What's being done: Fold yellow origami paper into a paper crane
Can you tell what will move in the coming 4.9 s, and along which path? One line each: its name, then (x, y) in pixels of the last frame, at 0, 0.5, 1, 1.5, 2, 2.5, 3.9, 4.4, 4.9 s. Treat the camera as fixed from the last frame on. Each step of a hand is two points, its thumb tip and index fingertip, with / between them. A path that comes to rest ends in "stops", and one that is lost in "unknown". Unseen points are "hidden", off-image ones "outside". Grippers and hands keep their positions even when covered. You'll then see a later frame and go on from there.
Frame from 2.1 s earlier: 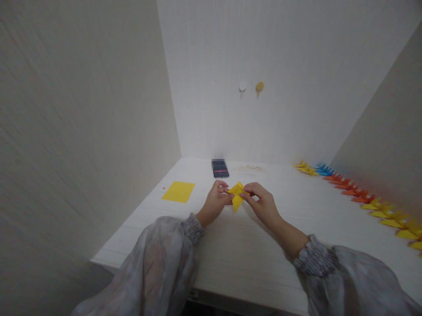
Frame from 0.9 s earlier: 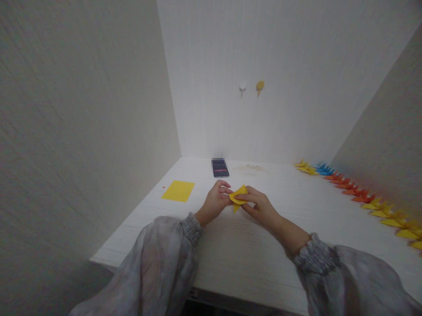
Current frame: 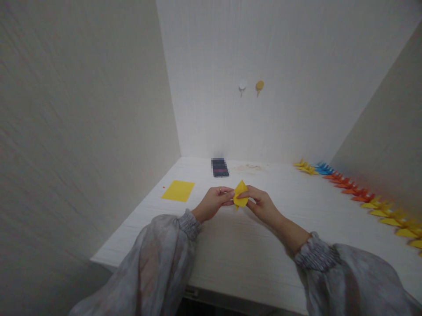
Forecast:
partly folded yellow origami paper: (241, 195) (237, 187) (235, 183) (233, 183) (233, 184) (232, 183) (229, 184) (235, 187) (236, 187)
left hand: (235, 194)/(237, 193) (234, 187)/(232, 189) (235, 186)/(231, 177) (233, 184)/(230, 185) (236, 189)/(231, 182) (234, 186)/(230, 180) (231, 186)/(228, 182) (234, 188)/(233, 186) (231, 185)/(231, 187)
right hand: (242, 199)/(237, 200) (233, 201)/(235, 194) (239, 191)/(237, 193) (239, 191)/(238, 192) (239, 191)/(240, 192) (238, 190)/(238, 189) (244, 186)/(239, 186) (240, 191)/(240, 196) (240, 191)/(240, 195)

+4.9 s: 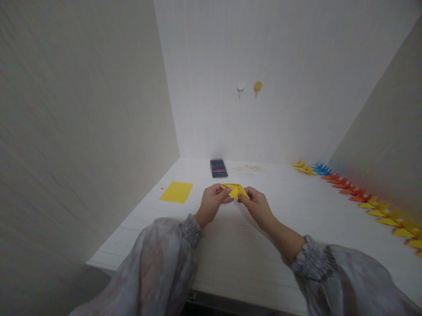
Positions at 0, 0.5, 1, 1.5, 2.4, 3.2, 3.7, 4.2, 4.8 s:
left hand: (231, 188)/(230, 190) (234, 192)/(231, 185) stops
right hand: (240, 194)/(239, 199) (239, 197)/(240, 201) (240, 194)/(237, 193) (241, 195)/(233, 188) (242, 194)/(237, 191) (241, 191)/(235, 189) (243, 193)/(237, 190) (241, 196)/(235, 193) (239, 196)/(238, 188)

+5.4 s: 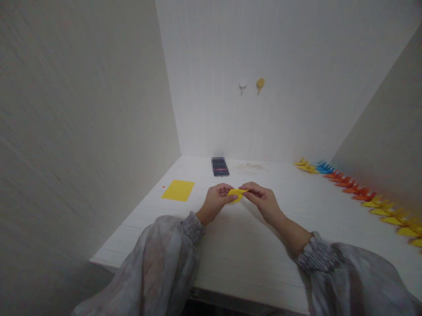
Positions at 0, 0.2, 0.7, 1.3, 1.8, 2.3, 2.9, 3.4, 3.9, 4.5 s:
partly folded yellow origami paper: (236, 195) (236, 196) (237, 196) (237, 194) (234, 197) (236, 199) (236, 202) stops
left hand: (239, 197)/(234, 191) (240, 198)/(235, 192) (241, 199)/(236, 192) (239, 197)/(233, 193) (238, 198)/(231, 195) (241, 199)/(234, 196) (242, 197)/(238, 197) stops
right hand: (244, 193)/(240, 190) (245, 193)/(240, 190) (249, 190)/(242, 189) (244, 189)/(242, 191) (251, 185)/(246, 184) (244, 192)/(241, 191) (244, 191)/(242, 191) (244, 190)/(242, 189) (246, 189)/(245, 179) (242, 192)/(242, 185)

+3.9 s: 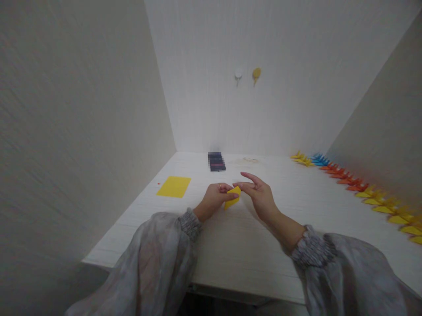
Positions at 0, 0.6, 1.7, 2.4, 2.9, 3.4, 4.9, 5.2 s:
partly folded yellow origami paper: (233, 196) (233, 198) (241, 191) (249, 184) (240, 190) (237, 188) (228, 191) (229, 193)
left hand: (239, 196)/(236, 193) (240, 196)/(235, 194) (240, 200)/(235, 193) (234, 199)/(229, 193) (238, 194)/(234, 190) (235, 191)/(232, 189) (231, 193)/(229, 192) (233, 198)/(233, 192)
right hand: (241, 184)/(241, 173) (238, 187)/(237, 180) (241, 183)/(242, 188) (252, 177)/(257, 186) (242, 184)/(242, 188) (237, 191)/(238, 190) (242, 184)/(242, 185) (236, 195)/(233, 195)

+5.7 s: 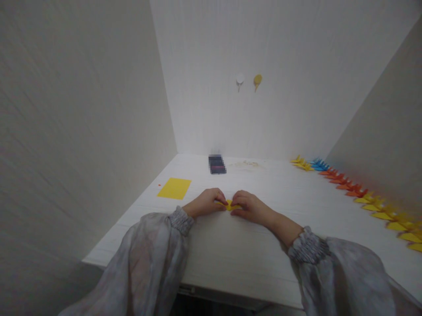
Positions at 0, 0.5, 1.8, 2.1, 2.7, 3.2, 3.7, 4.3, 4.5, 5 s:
right hand: (232, 212)/(230, 210) (231, 206)/(230, 210) (234, 206)/(234, 209) stops

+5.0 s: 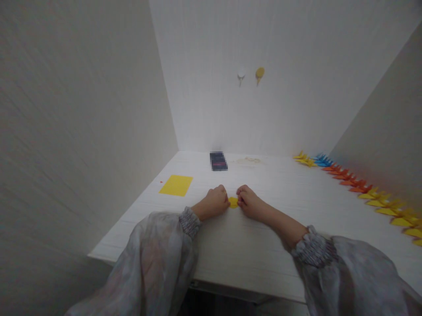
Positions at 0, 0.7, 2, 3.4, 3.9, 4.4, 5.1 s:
left hand: (228, 201)/(225, 203) (229, 201)/(226, 204) (228, 207)/(223, 193) (225, 198)/(228, 198) (230, 201)/(231, 201) (229, 204)/(232, 201) (229, 206)/(230, 206)
right hand: (240, 202)/(239, 205) (234, 202)/(241, 204) (238, 207)/(240, 205) (234, 207)/(231, 204) (235, 210)/(231, 206) (232, 211)/(230, 212) (231, 209)/(228, 211)

